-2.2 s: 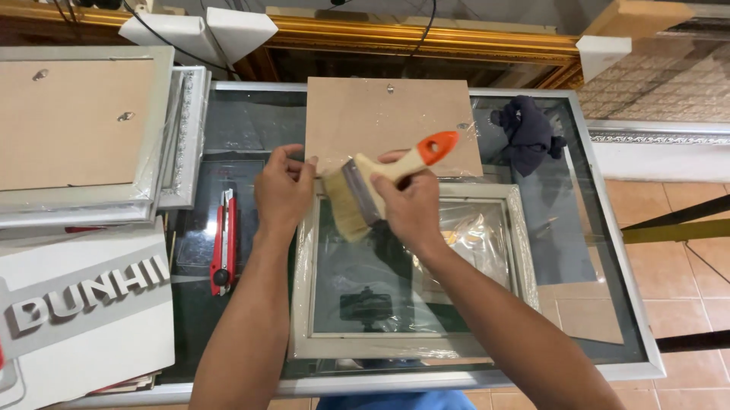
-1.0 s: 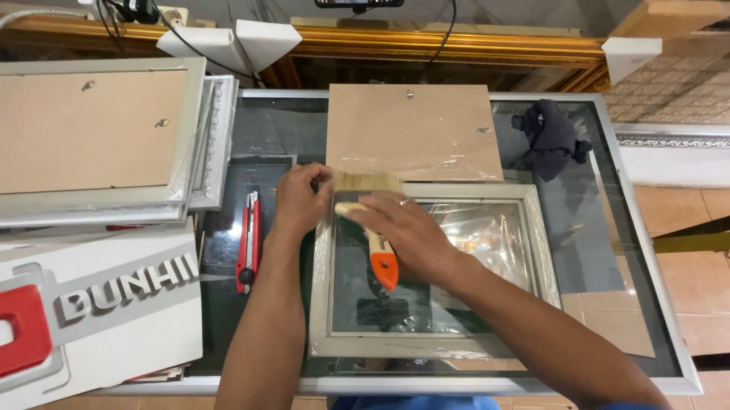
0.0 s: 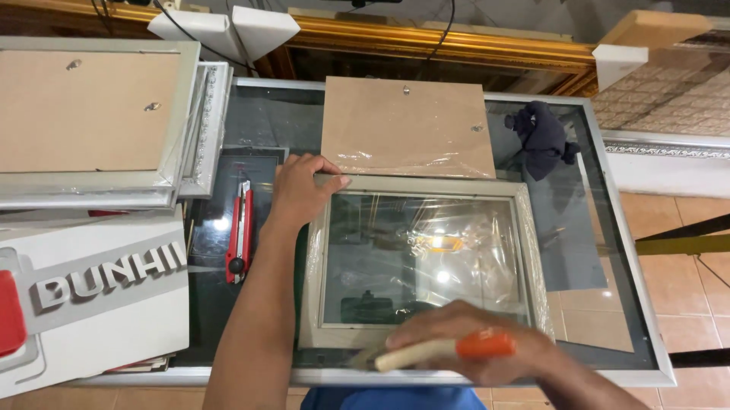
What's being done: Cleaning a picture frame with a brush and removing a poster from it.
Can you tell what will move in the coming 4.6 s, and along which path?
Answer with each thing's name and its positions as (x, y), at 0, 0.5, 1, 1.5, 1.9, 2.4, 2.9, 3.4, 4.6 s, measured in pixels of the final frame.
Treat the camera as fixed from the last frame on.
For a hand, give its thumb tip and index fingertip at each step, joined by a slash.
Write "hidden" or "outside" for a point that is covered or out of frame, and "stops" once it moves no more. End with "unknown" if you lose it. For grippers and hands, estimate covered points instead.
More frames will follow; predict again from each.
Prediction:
wide paintbrush with orange-tipped handle: (424, 351) (447, 313) (525, 240) (560, 297) (435, 297) (417, 257) (600, 246) (485, 185) (500, 160)
left hand: (347, 181)/(336, 176) (352, 188)/(335, 176) (353, 186)/(335, 175) (342, 174)/(336, 166) (332, 172)/(334, 161) (331, 170)/(329, 161) (327, 167)/(326, 160) (327, 163)/(322, 151) (339, 176)/(329, 168)
right hand: (420, 360)/(390, 337) (442, 310)/(417, 286) (508, 246)/(500, 218) (527, 294)/(542, 258) (418, 301)/(417, 271) (401, 266)/(405, 232) (556, 245)/(559, 219) (464, 190)/(466, 164) (473, 199)/(459, 177)

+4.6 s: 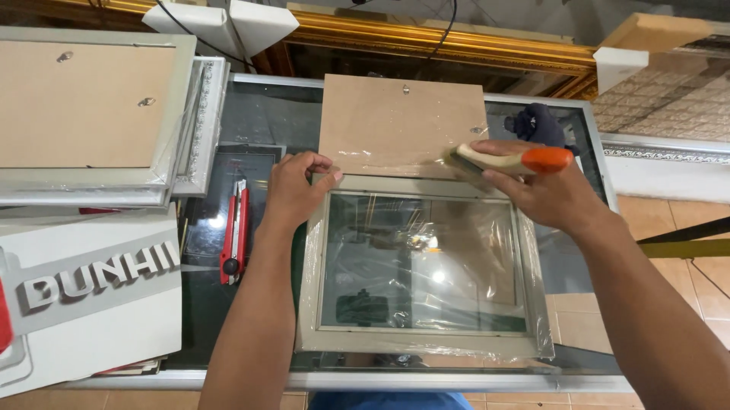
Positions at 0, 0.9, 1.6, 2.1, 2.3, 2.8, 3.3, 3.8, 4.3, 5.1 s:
wide paintbrush with orange-tipped handle: (502, 162) (426, 297) (546, 233) (442, 212) (405, 212) (539, 254) (553, 273) (390, 281) (550, 278) (497, 227)
left hand: (338, 176)/(328, 167) (328, 165)/(324, 156) (309, 151)/(306, 150) (327, 162)/(313, 175) stops
right hand: (474, 200)/(460, 178) (416, 321)/(384, 299) (527, 242)/(522, 209) (430, 220)/(428, 196) (398, 218)/(395, 191) (524, 256)/(521, 229) (531, 276)/(531, 245) (379, 289)/(378, 256) (530, 277)/(534, 250) (483, 229)/(483, 206)

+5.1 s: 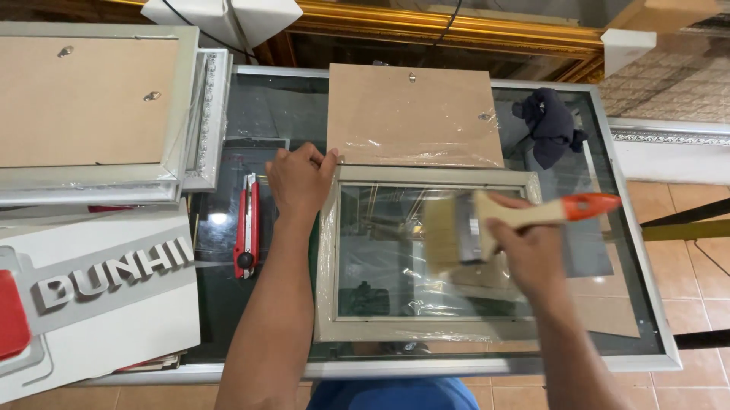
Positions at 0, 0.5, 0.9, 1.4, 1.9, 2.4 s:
wide paintbrush with orange-tipped handle: (508, 220) (576, 218) (406, 308) (386, 295) (515, 148) (554, 314)
left hand: (336, 153)/(322, 169) (336, 154)/(322, 168) (323, 148)/(318, 156) (331, 153)/(324, 155) (336, 133)/(329, 130) (383, 22)/outside
right hand: (493, 222)/(493, 199) (557, 216)/(559, 194) (414, 322)/(389, 299) (387, 288)/(355, 271) (492, 181)/(480, 160) (557, 326)/(513, 321)

